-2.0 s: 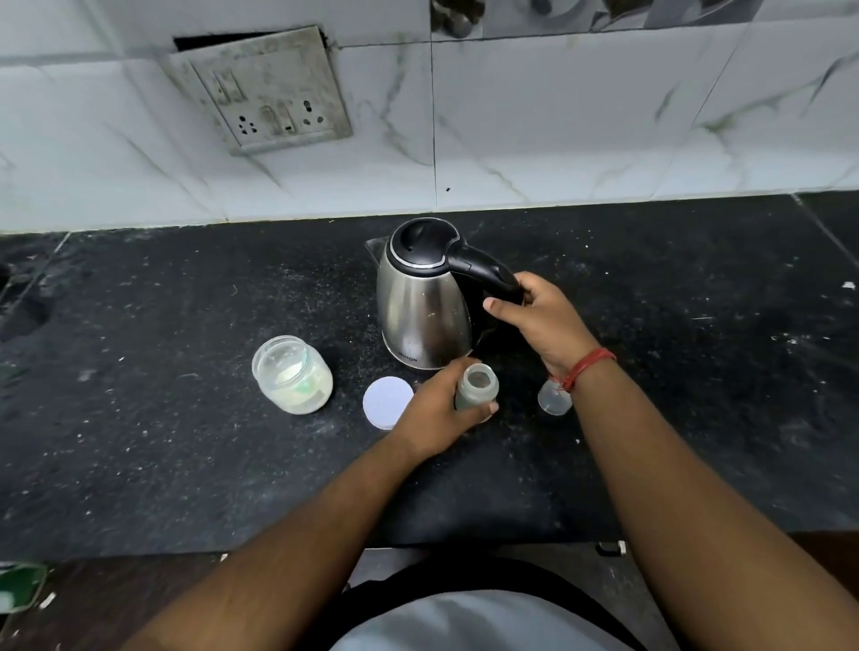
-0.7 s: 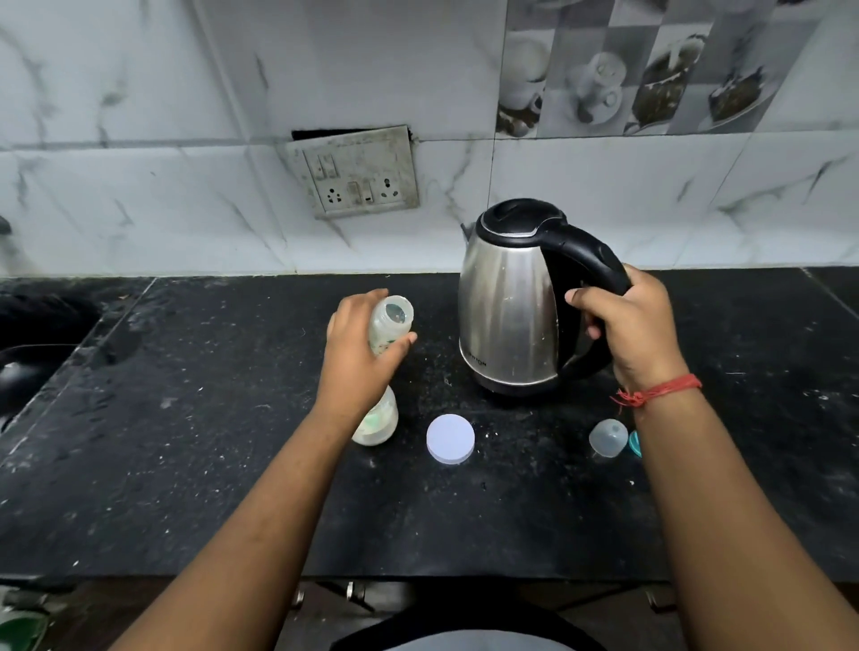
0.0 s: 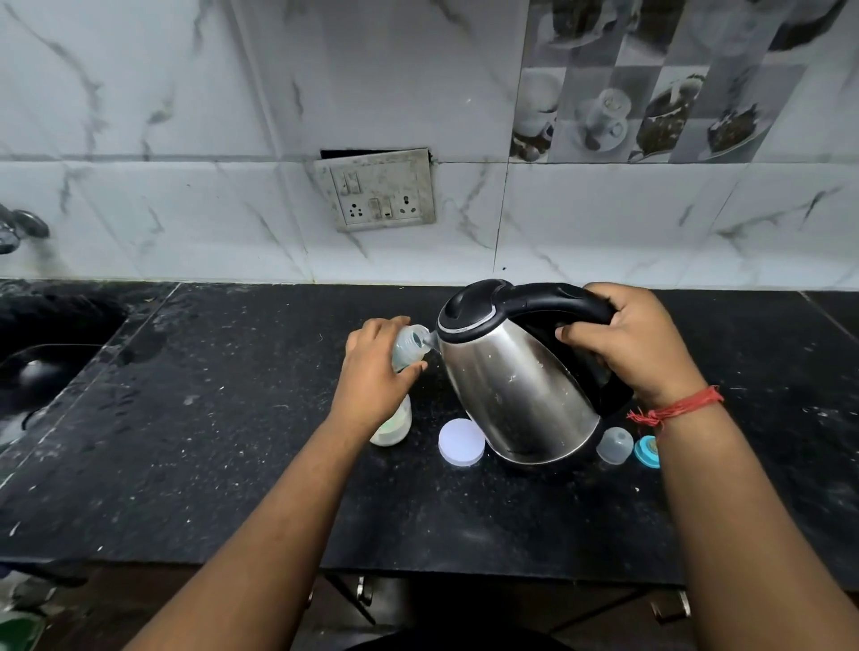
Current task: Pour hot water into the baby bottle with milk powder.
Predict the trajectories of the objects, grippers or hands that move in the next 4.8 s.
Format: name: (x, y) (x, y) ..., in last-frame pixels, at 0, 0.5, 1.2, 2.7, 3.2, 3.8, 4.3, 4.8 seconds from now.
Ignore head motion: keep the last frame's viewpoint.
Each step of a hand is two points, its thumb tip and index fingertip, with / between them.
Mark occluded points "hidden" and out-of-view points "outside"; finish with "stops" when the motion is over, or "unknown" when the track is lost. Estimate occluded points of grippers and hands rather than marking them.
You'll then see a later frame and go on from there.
steel electric kettle with black handle: (518, 376) (519, 356) (511, 328) (506, 287) (505, 282) (506, 276) stops
clear baby bottle: (407, 349) (406, 353) (403, 348) (408, 329) stops
left hand: (422, 364)/(405, 321) (421, 367)/(404, 322) (417, 362)/(400, 318) (422, 341)/(402, 298) stops
right hand: (558, 332)/(562, 321) (541, 302)/(541, 289) (512, 272)/(515, 263) (492, 228)/(491, 221) (492, 223)/(492, 214) (492, 216)/(490, 207) (488, 218)/(488, 208) (495, 211)/(486, 202)

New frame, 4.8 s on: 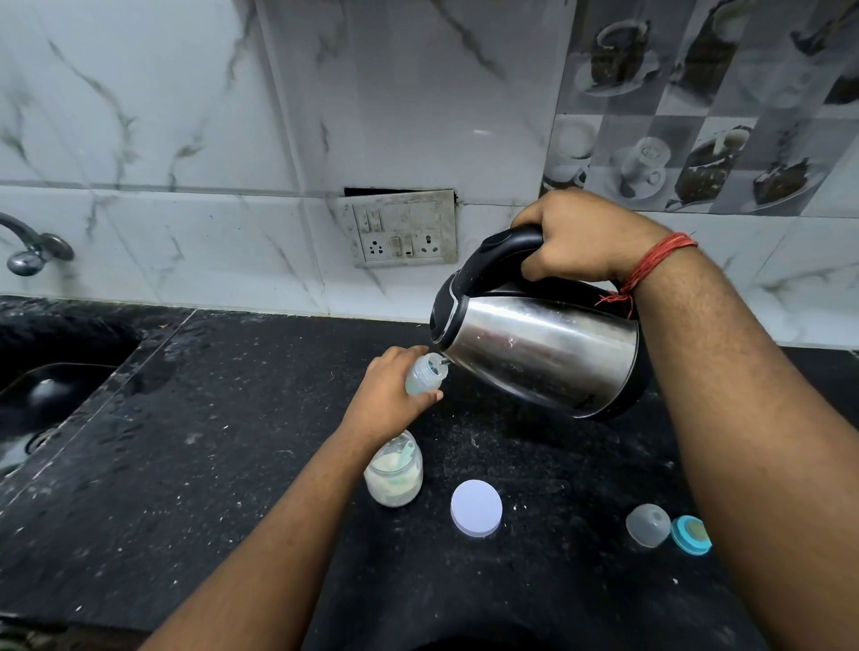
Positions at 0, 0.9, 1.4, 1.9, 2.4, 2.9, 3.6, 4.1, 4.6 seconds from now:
steel electric kettle with black handle: (537, 340) (543, 335) (549, 333) (555, 332) (567, 337) (576, 353) (559, 401) (529, 389) (539, 400)
clear baby bottle: (424, 376) (427, 377) (431, 377) (436, 376) (445, 380) (454, 391) (471, 422) (473, 439) (491, 444)
left hand: (440, 394)/(424, 349) (443, 394)/(427, 348) (448, 394)/(432, 349) (454, 393)/(436, 348) (463, 397)/(448, 352) (475, 405)/(467, 366) (492, 432)/(483, 395) (496, 452)/(487, 413) (512, 457)/(505, 420)
right hand: (528, 273)/(519, 264) (530, 265)/(520, 259) (534, 262)/(524, 257) (540, 259)/(527, 253) (551, 266)/(536, 259) (601, 285)/(600, 275) (602, 372)/(598, 359) (574, 386)/(572, 365) (595, 406)/(596, 391)

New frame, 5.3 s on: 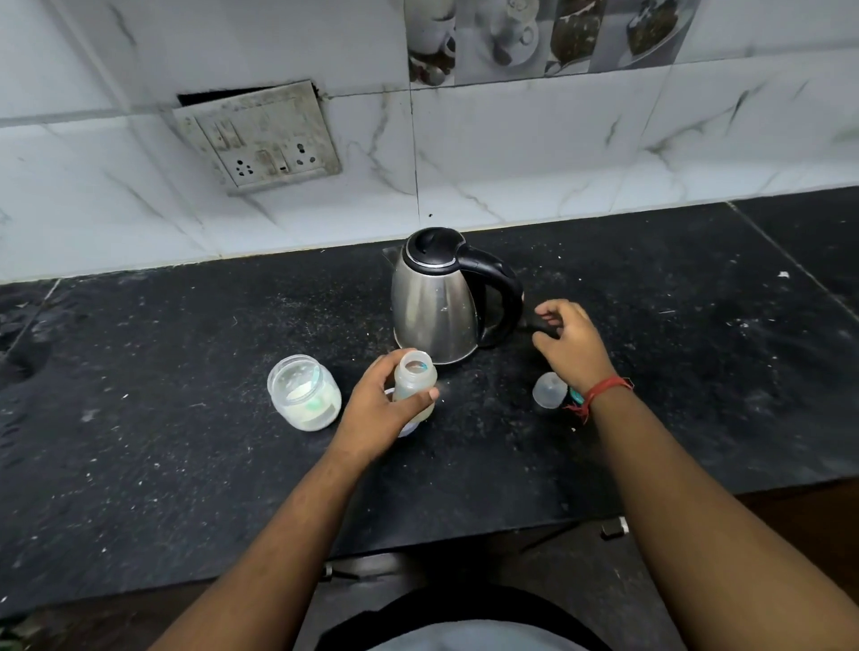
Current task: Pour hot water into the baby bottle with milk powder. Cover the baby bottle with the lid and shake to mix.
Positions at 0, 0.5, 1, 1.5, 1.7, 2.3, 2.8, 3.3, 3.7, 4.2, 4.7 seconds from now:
clear baby bottle: (415, 384) (479, 395) (484, 408) (456, 404) (440, 399) (385, 373) (357, 347) (362, 324) (368, 311) (366, 313) (369, 324)
blue bottle ring with nipple: (576, 395) (583, 391) (588, 388) (523, 348) (469, 350) (378, 337) (331, 303) (330, 269) (354, 267) (336, 254) (342, 258)
left hand: (438, 390)/(428, 353) (500, 405)/(491, 368) (505, 418)/(499, 381) (478, 411)/(468, 376) (461, 402)/(450, 369) (411, 370)/(399, 334) (375, 342)/(365, 310) (376, 313)/(368, 280) (389, 313)/(380, 276) (383, 300)/(373, 266) (381, 307)/(381, 279)
right hand: (539, 338)/(534, 314) (549, 384)/(550, 355) (586, 397)/(575, 372) (512, 361)/(499, 329) (466, 366)/(449, 333) (398, 357)/(363, 308) (371, 328)/(337, 278) (350, 294)/(362, 222) (349, 300)/(360, 232) (356, 285)/(372, 234) (363, 288)/(372, 239)

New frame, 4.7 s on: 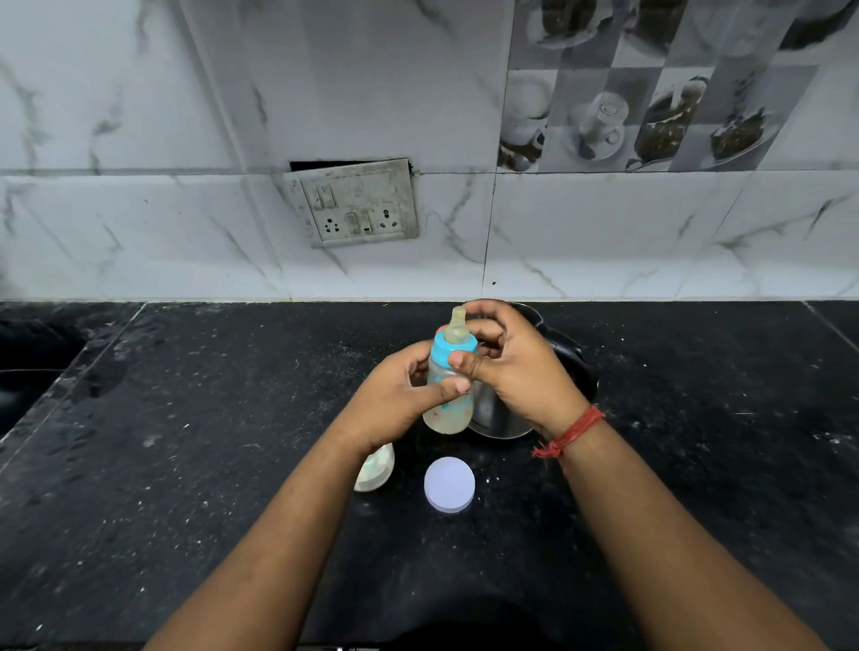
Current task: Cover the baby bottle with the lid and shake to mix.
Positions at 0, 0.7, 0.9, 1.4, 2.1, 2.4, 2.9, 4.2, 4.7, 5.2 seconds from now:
clear baby bottle: (450, 399) (446, 369) (459, 386) (535, 466) (567, 500) (540, 483) (463, 439) (468, 370) (480, 362) (517, 321)
blue bottle ring with nipple: (455, 344) (456, 333) (468, 348) (542, 432) (571, 469) (543, 445) (467, 407) (475, 320) (496, 313) (558, 275)
clear dome bottle cap: (616, 490) (616, 490) (616, 490) (616, 487) (615, 482) (610, 422) (479, 382) (478, 296) (499, 287) (576, 258)
left hand: (465, 383)/(466, 354) (460, 357)/(453, 333) (473, 381)/(470, 343) (560, 468)/(543, 424) (597, 502)/(575, 457) (563, 480)/(546, 438) (498, 430)/(478, 390) (491, 348)/(483, 327) (477, 302)/(491, 317) (449, 298)/(410, 249)
right hand: (449, 362)/(462, 315) (443, 346)/(480, 313) (450, 367)/(489, 314) (589, 421)/(599, 403) (608, 495)/(614, 465) (601, 429)/(611, 399) (478, 400)/(468, 353) (467, 369)/(494, 263) (465, 357)/(500, 260) (516, 308)/(582, 243)

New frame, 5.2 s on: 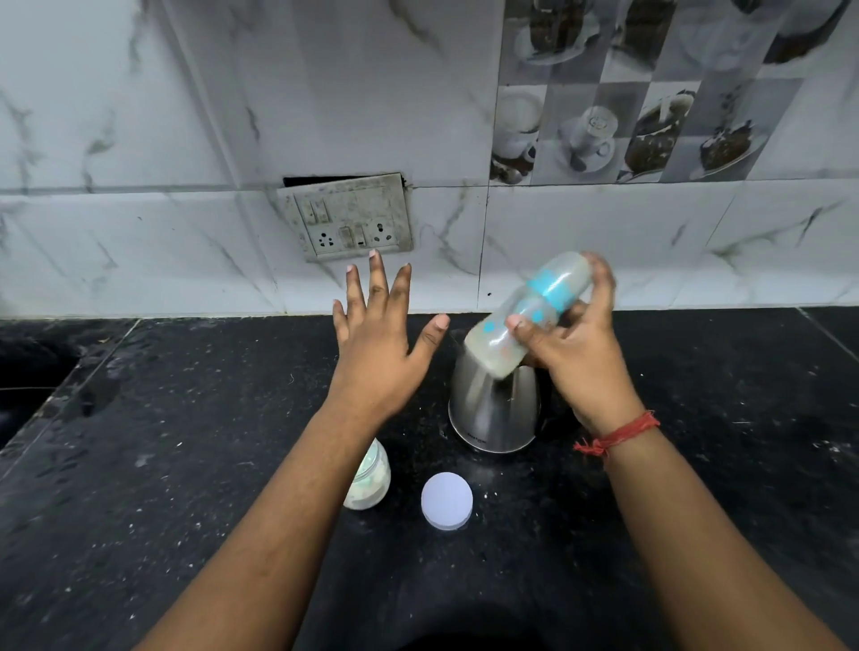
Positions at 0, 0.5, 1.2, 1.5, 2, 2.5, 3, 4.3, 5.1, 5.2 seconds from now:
clear baby bottle: (510, 336) (516, 337) (522, 323) (500, 349) (549, 291) (500, 350) (537, 310) (502, 343) (529, 317) (548, 302)
blue bottle ring with nipple: (550, 290) (557, 287) (570, 278) (535, 300) (612, 262) (536, 299) (598, 275) (547, 294) (592, 272) (616, 274)
clear dome bottle cap: (568, 273) (573, 268) (590, 261) (550, 277) (640, 250) (552, 276) (626, 259) (567, 274) (620, 251) (649, 260)
left hand: (442, 314)/(402, 265) (422, 316)/(379, 267) (427, 318)/(385, 269) (427, 316)/(386, 267) (427, 317)/(385, 269) (427, 314)/(387, 262) (426, 309)/(387, 259) (418, 295)/(379, 248) stops
right hand: (509, 323)/(574, 257) (521, 314)/(574, 254) (529, 306)/(597, 238) (497, 337)/(557, 249) (552, 277)/(641, 233) (499, 334)/(561, 250) (546, 294)/(634, 242) (502, 329)/(576, 249) (545, 294)/(627, 236) (552, 291)/(645, 243)

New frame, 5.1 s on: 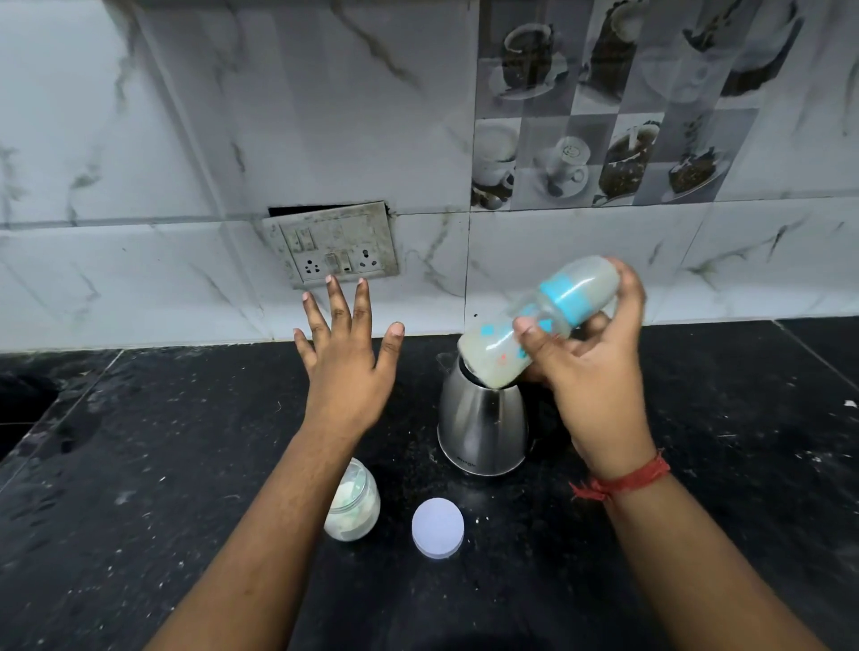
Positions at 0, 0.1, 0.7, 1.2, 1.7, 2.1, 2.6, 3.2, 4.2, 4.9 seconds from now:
clear baby bottle: (509, 344) (526, 328) (497, 359) (522, 333) (469, 409) (474, 399) (483, 359) (464, 393) (461, 392) (481, 359)
blue bottle ring with nipple: (566, 299) (590, 300) (547, 319) (581, 309) (483, 358) (491, 349) (529, 320) (498, 349) (488, 341) (529, 324)
clear dome bottle cap: (592, 279) (620, 287) (571, 301) (612, 298) (491, 333) (500, 325) (552, 302) (515, 326) (501, 316) (551, 308)
right hand: (522, 322)/(598, 264) (530, 318)/(616, 269) (503, 344)/(579, 279) (525, 323)/(613, 278) (455, 396)/(495, 305) (460, 388)/(506, 297) (490, 342)/(560, 280) (465, 381)/(520, 301) (458, 370)/(510, 286) (484, 348)/(554, 281)

